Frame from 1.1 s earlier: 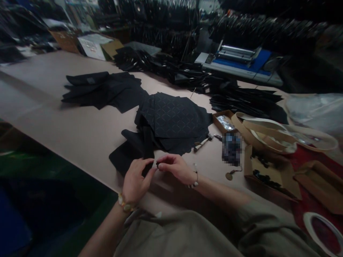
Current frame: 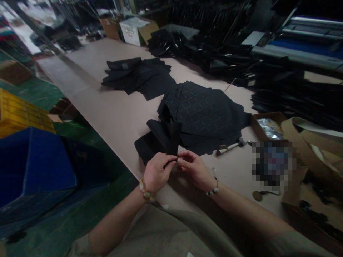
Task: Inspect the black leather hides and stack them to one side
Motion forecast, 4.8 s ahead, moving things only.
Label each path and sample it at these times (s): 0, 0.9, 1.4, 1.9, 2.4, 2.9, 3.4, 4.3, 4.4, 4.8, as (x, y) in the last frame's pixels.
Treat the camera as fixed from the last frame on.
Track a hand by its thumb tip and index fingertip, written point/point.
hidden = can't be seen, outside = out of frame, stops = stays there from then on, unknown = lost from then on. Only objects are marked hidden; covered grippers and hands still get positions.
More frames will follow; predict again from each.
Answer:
black leather panel: (159, 141) (161, 146) (162, 146) (164, 146) (164, 145) (169, 149) (169, 150) (168, 155) (168, 155) (166, 158)
small black zipper slider: (177, 159) (175, 164) (176, 164) (176, 163) (178, 167) hidden hidden hidden hidden hidden
left hand: (173, 161)/(177, 159) (173, 161)/(174, 162) (172, 160)/(174, 164) (173, 160)/(176, 161) (173, 169)/(177, 165) (173, 173)/(177, 170) (171, 178)/(177, 175) (172, 186)/(166, 189) (172, 189)/(164, 192) (170, 183)/(165, 186)
right hand: (178, 161)/(179, 157) (176, 165)/(176, 164) (176, 165)/(179, 164) (176, 164)/(179, 163) (179, 167)/(184, 157) (186, 172)/(182, 173) (185, 174)/(182, 176) (178, 180)/(175, 177) (178, 183)/(177, 182) (178, 182)/(178, 181)

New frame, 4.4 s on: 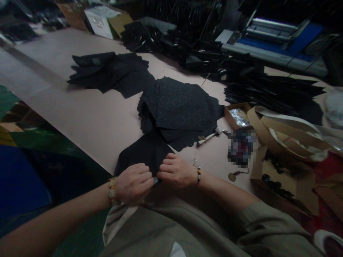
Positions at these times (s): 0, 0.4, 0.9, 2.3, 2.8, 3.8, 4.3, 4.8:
black leather panel: (145, 151) (142, 154) (144, 161) (121, 91) (123, 70) stops
black leather panel: (181, 105) (181, 105) (181, 105) (181, 105) (178, 109) (58, 89) (138, 141) (140, 145)
small black zipper slider: hidden hidden hidden hidden hidden (273, 159) (157, 152) (159, 156)
left hand: (154, 184)/(147, 189) (153, 179)/(148, 183) (151, 192)/(147, 198) (102, 78)/(106, 88) (168, 104)/(161, 99) (98, 122)/(108, 117) (157, 158)/(158, 153) (156, 157)/(156, 155)
right hand: (160, 177)/(160, 176) (160, 176)/(161, 175) (158, 188)/(159, 185) (218, 142)/(217, 135) (265, 170)/(265, 172) (274, 158)/(271, 155) (156, 153)/(160, 150) (161, 157)/(159, 154)

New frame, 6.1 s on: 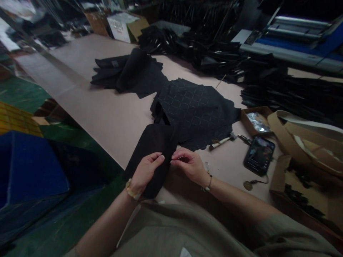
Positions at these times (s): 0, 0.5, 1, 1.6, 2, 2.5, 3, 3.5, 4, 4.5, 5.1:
black leather panel: (152, 151) (153, 151) (154, 150) (159, 146) (160, 147) (162, 150) (163, 149) stops
left hand: (166, 156)/(167, 156) (169, 157)/(171, 155) (168, 158)/(171, 156) (170, 159)/(174, 158) (170, 167)/(172, 163) (167, 171)/(175, 167) (165, 170)/(170, 167) (165, 171)/(170, 166) (169, 177)/(165, 176) (167, 181)/(166, 178) (166, 173)/(170, 172)
right hand: (171, 162)/(172, 160) (171, 161)/(172, 159) (170, 161)/(175, 160) (173, 162)/(176, 160) (174, 164)/(179, 148) (177, 166)/(173, 170) (177, 168)/(173, 170) (179, 170)/(175, 173) (179, 172)/(175, 174) stops

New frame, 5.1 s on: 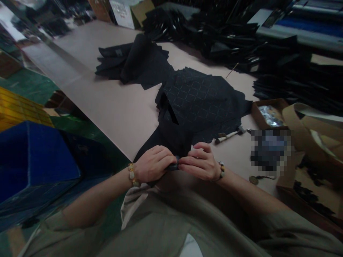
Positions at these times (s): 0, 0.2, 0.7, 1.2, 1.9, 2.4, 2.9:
black leather panel: (167, 138) (167, 139) (167, 139) (167, 139) (164, 145) (155, 176) (157, 174)
left hand: (171, 164)/(175, 164) (171, 165)/(174, 165) (168, 164)/(172, 164) (170, 166)/(172, 163) (172, 165)/(168, 165) (175, 167)/(172, 169) (171, 157)/(168, 157)
right hand: (183, 166)/(180, 167) (181, 166)/(179, 169) (182, 164)/(179, 166) (183, 164)/(179, 167) (180, 164)/(178, 163) (179, 169)/(178, 164) (183, 152)/(181, 146)

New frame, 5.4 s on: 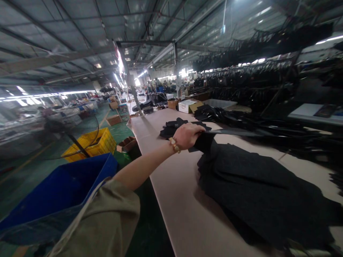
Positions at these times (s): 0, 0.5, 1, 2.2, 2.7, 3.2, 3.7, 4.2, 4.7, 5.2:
black leather panel: (220, 136) (200, 189) (186, 187) (206, 201) (205, 202) stops
left hand: (200, 135)/(204, 134) (191, 203)/(195, 193) (196, 201)/(199, 182) (215, 228)/(217, 226) (212, 228)/(213, 228) unknown

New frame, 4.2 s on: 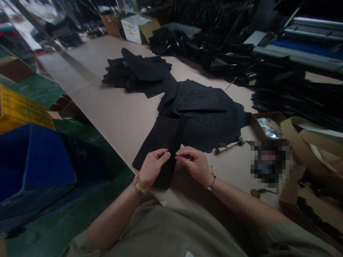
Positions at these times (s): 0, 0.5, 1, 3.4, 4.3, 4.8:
black leather panel: (161, 143) (161, 143) (162, 142) (151, 67) stops
black leather panel: (202, 99) (202, 99) (202, 99) (202, 105) (202, 99) (185, 90)
left hand: (171, 153)/(173, 152) (172, 153)/(174, 153) (173, 153)/(176, 151) (200, 91)/(201, 86) (184, 91)/(182, 89) (169, 88)/(169, 86)
right hand: (175, 157)/(176, 155) (175, 157)/(175, 155) (176, 156)/(177, 153) (299, 191)/(301, 191) (297, 190)/(300, 190) (324, 190)/(331, 191)

